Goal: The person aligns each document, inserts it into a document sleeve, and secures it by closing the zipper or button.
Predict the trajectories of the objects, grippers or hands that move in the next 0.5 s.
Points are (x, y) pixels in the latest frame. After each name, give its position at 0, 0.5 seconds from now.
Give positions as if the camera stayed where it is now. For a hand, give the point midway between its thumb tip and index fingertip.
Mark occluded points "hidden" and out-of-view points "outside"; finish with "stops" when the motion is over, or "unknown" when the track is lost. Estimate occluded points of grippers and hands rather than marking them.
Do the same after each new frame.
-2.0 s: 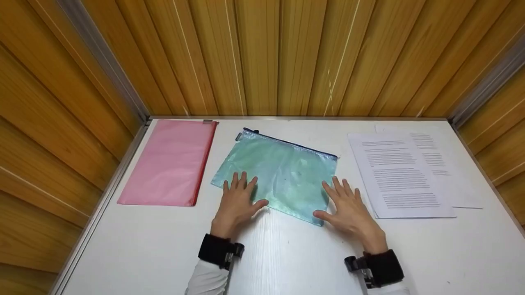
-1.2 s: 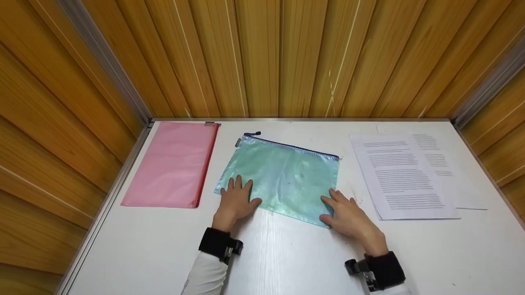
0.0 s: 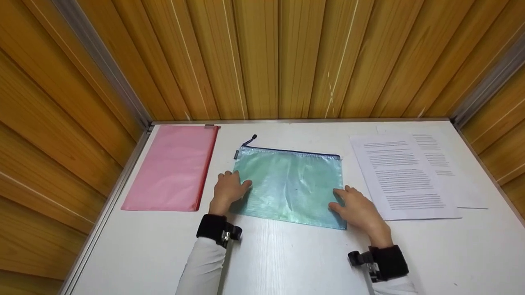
right hand: (337, 201) (340, 188)

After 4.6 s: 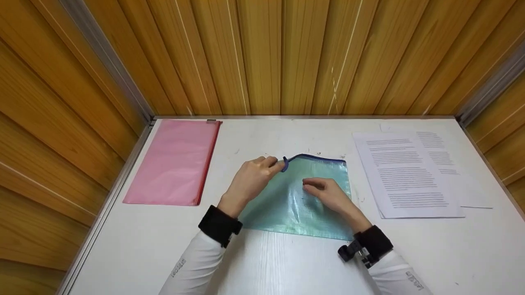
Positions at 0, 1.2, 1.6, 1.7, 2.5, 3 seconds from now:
blue-green zipper document sleeve: (297, 195) (306, 200) (307, 201) (307, 201) (307, 202) (305, 212)
left hand: (284, 169) (288, 176) (287, 177) (285, 177) (284, 179) (276, 180)
right hand: (307, 187) (282, 192) (287, 191) (290, 190) (309, 179) (321, 177)

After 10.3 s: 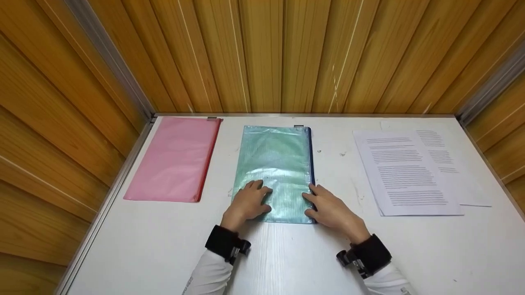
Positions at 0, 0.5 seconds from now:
right hand: (309, 207) (329, 198)

